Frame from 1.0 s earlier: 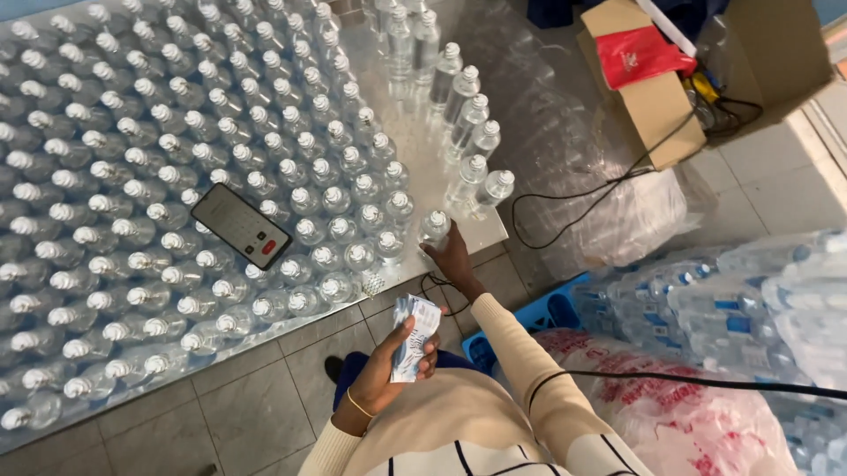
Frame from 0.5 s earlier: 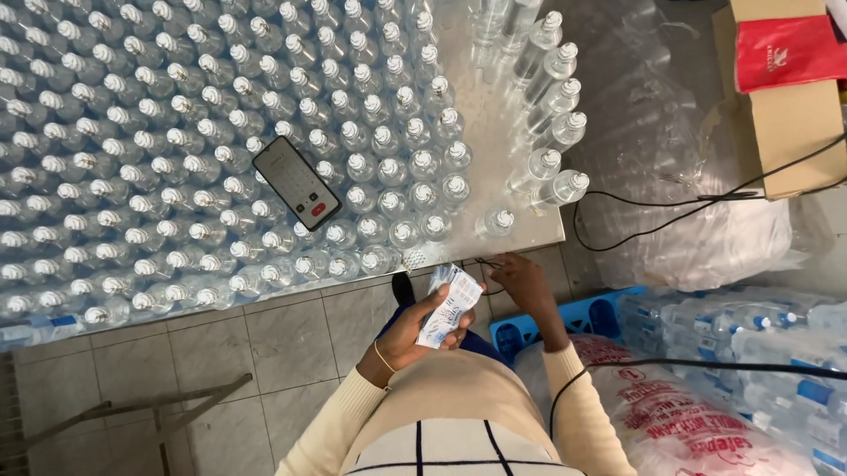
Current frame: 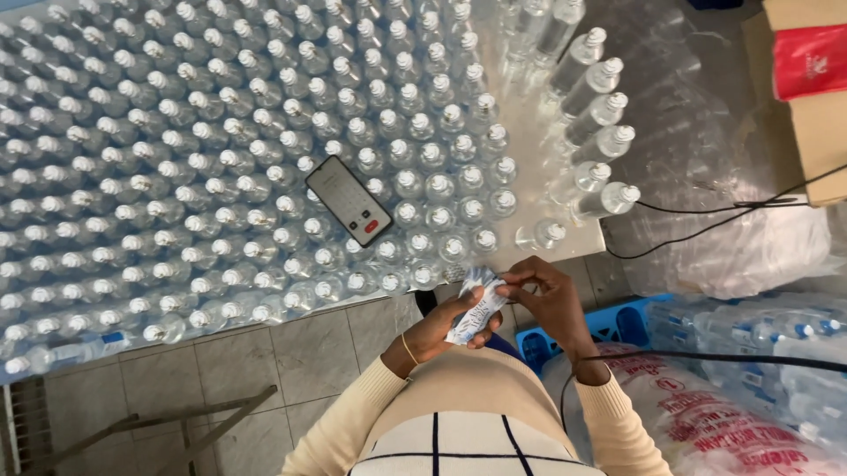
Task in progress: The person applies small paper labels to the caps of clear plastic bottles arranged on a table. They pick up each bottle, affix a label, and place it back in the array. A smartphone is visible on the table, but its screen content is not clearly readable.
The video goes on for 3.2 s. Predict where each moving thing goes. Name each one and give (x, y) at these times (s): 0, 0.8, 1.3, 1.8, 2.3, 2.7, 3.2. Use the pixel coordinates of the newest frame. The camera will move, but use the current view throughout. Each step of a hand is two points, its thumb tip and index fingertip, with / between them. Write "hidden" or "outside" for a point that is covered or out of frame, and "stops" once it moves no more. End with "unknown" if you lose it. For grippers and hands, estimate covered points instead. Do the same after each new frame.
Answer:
clear plastic bottle with white cap: (541, 234) (541, 234) (541, 234) (541, 234) (543, 232) (542, 236) (513, 233)
stack of blue and white labels: (476, 307) (458, 281) (469, 279) (478, 285) (470, 287) (455, 288) (457, 286)
single blue and white label: hidden (510, 254) (562, 234) (557, 229) hidden hidden hidden
left hand: (481, 287)/(501, 312) (465, 262)/(482, 295) (471, 261)/(488, 282) (474, 263)/(497, 286) (471, 268)/(493, 291) (454, 268)/(477, 289) (456, 265)/(478, 286)
right hand: (500, 286)/(504, 278) (528, 248)/(529, 236) (583, 227)/(574, 214) (572, 233)/(565, 206) (535, 248)/(568, 206) (525, 249)/(553, 209) (506, 247)/(530, 210)

